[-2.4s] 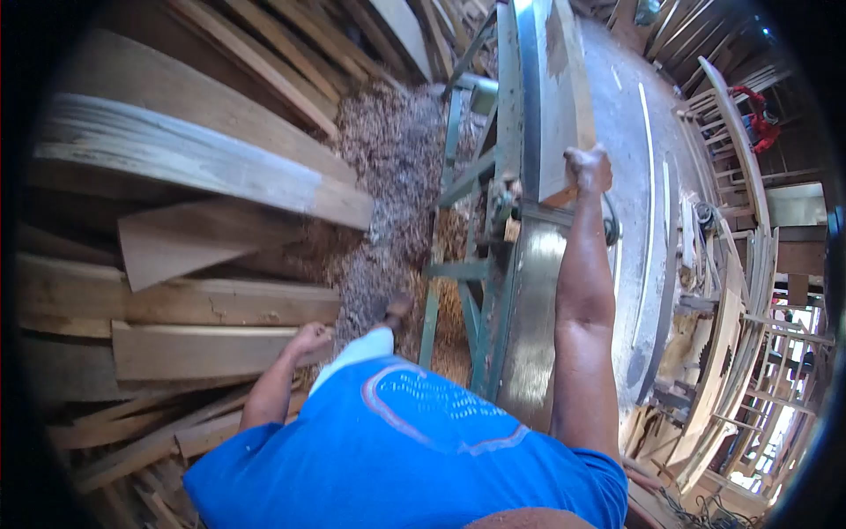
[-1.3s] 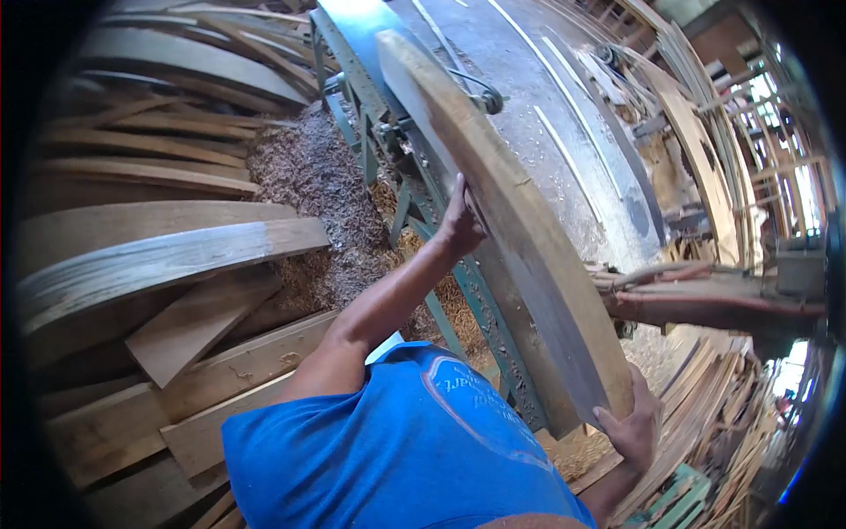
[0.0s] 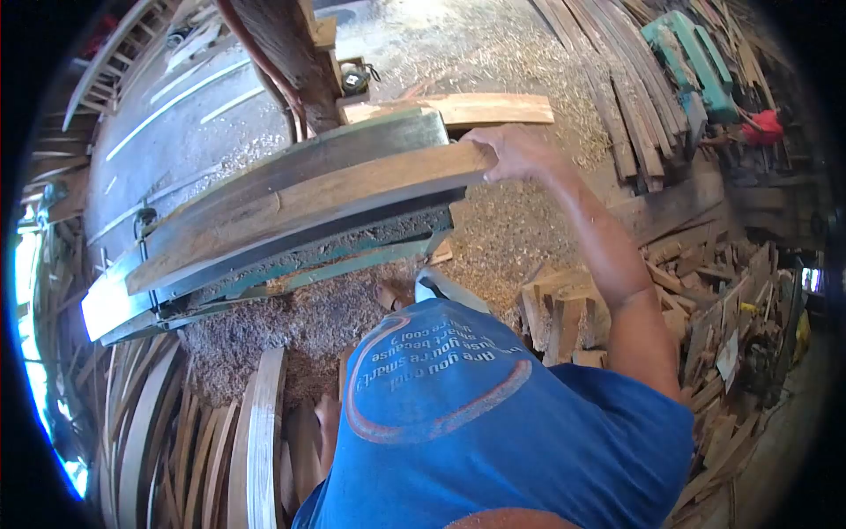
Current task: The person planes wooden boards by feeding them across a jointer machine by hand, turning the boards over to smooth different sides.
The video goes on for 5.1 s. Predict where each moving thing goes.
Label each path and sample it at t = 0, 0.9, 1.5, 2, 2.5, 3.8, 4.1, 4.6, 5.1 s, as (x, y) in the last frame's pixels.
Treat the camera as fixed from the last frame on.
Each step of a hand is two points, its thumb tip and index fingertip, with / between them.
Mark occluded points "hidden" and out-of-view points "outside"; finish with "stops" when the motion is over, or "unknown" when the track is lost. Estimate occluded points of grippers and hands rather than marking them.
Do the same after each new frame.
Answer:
long wooden board: (297, 212) (334, 196) (330, 189) (267, 231) (218, 261) (164, 305) (153, 313) (139, 314) (137, 310)
left hand: (324, 362)/(332, 369) (483, 305)/(483, 307) (458, 309)/(459, 309) (469, 316)/(471, 320) (452, 311)/(456, 315) (418, 314)/(423, 315) (310, 297)/(315, 296) (246, 277)/(251, 288) (248, 269)/(255, 278)
right hand: (493, 180)/(470, 141) (498, 172)/(465, 133) (491, 170)/(459, 135) (414, 190)/(376, 158) (361, 205)/(324, 176) (228, 257)/(201, 232) (204, 268)/(181, 245) (174, 281)/(155, 260) (164, 287)/(147, 267)

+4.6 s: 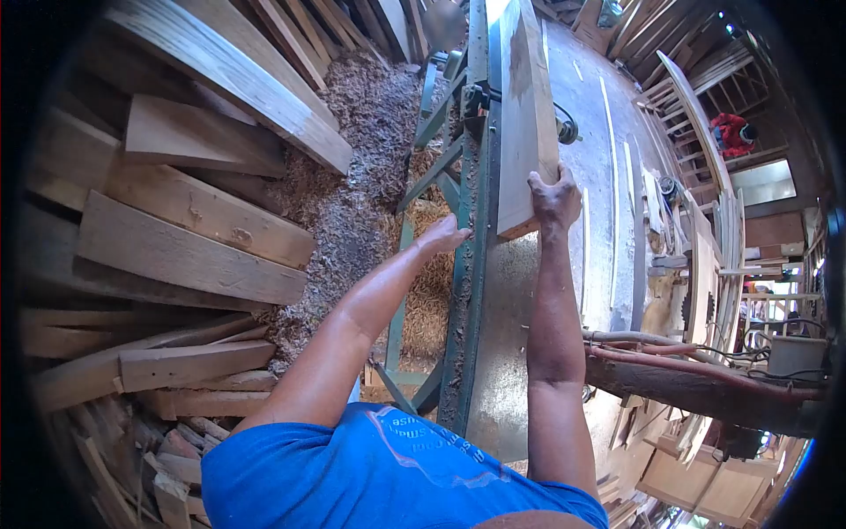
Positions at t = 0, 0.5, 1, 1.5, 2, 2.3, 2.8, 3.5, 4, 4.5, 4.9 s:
long wooden board: (527, 103) (532, 104) (529, 67) (526, 56) (526, 48) (524, 42) (520, 34) outside (455, 23) (483, 25) (483, 16)
left hand: (471, 233)/(452, 222) (470, 228)/(451, 222) (479, 230)/(460, 239) (464, 238)/(464, 240) (476, 232)/(451, 235) (473, 233)/(450, 241) (469, 240)/(459, 244) (362, 66)/(363, 84) (366, 66)/(364, 76) (392, 56)/(392, 53) (401, 60)/(402, 59)
right hand: (533, 176)/(561, 163) (534, 158)/(560, 148) (532, 121)/(556, 114) (531, 96)/(555, 92) (529, 80)/(552, 77) (527, 67)/(549, 66) (527, 54)/(548, 51) (460, 47)/(484, 56) (419, 80)/(411, 102) (419, 110)/(389, 108) (430, 77)/(399, 72)

